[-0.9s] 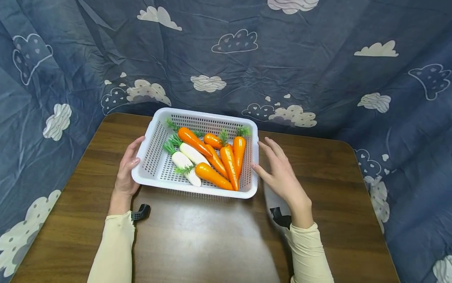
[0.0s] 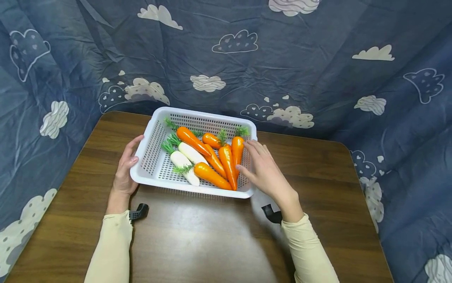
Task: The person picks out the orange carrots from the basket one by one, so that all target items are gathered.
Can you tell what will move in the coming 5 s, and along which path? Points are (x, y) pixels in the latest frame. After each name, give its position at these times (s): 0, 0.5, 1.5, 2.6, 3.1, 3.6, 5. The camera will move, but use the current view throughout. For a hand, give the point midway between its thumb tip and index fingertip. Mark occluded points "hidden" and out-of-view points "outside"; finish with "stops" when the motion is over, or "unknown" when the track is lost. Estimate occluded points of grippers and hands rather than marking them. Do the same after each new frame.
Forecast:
orange toy carrot: (227, 163) (227, 163) (227, 163) (225, 167) (225, 166) (228, 159) (274, 147)
right hand: (246, 155) (240, 151) (223, 142) (221, 150) (222, 150) (227, 143) (281, 124)

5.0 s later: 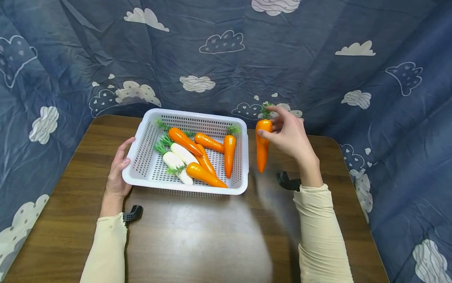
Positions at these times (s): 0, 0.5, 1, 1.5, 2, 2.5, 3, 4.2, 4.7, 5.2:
orange toy carrot: (263, 143) (267, 156) (263, 163) (261, 166) (265, 166) stops
right hand: (268, 121) (273, 136) (269, 143) (267, 148) (273, 143) (270, 135) (263, 131) (231, 130) (214, 132) (202, 134)

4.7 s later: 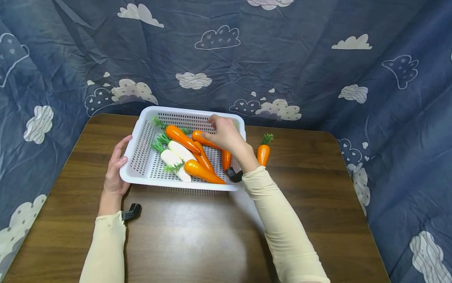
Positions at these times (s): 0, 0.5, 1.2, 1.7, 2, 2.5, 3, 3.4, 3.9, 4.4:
orange toy carrot: (181, 138) (181, 138) (181, 139) (182, 139) (184, 137) (190, 130) (205, 123) (221, 124) (241, 126) (264, 132)
right hand: (212, 129) (199, 131) (191, 137) (192, 141) (194, 140) (200, 134) (213, 128) (228, 129) (246, 129) (269, 135)

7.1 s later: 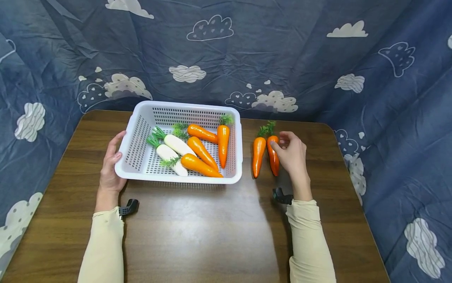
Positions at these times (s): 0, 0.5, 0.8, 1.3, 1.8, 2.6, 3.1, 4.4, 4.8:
light orange toy carrot: (199, 166) (199, 166) (199, 166) (199, 166) (199, 166) (199, 166) (199, 166) (198, 162) (201, 149)
right hand: (281, 138) (255, 129) (242, 129) (223, 133) (208, 139) (200, 151) (201, 158) (201, 161) (205, 146)

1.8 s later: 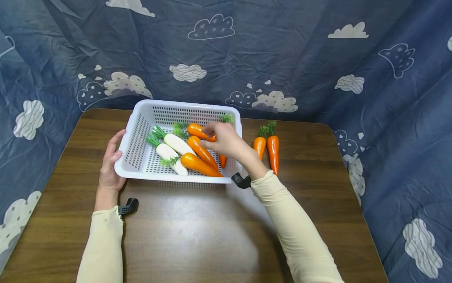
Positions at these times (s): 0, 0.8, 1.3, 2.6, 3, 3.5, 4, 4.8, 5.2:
light orange toy carrot: (199, 165) (199, 165) (199, 165) (198, 162) (201, 149) (212, 132) (233, 130) (270, 130) (284, 138)
right hand: (208, 139) (200, 150) (201, 158) (201, 160) (205, 145) (216, 130) (237, 126) (276, 124) (289, 131)

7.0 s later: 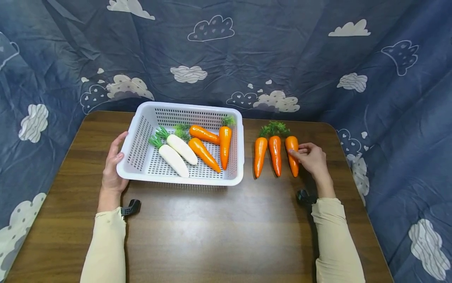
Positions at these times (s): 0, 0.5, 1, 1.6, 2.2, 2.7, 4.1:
right hand: (300, 149) (305, 146) (302, 139) (291, 130) (259, 126) (241, 124) (205, 138)

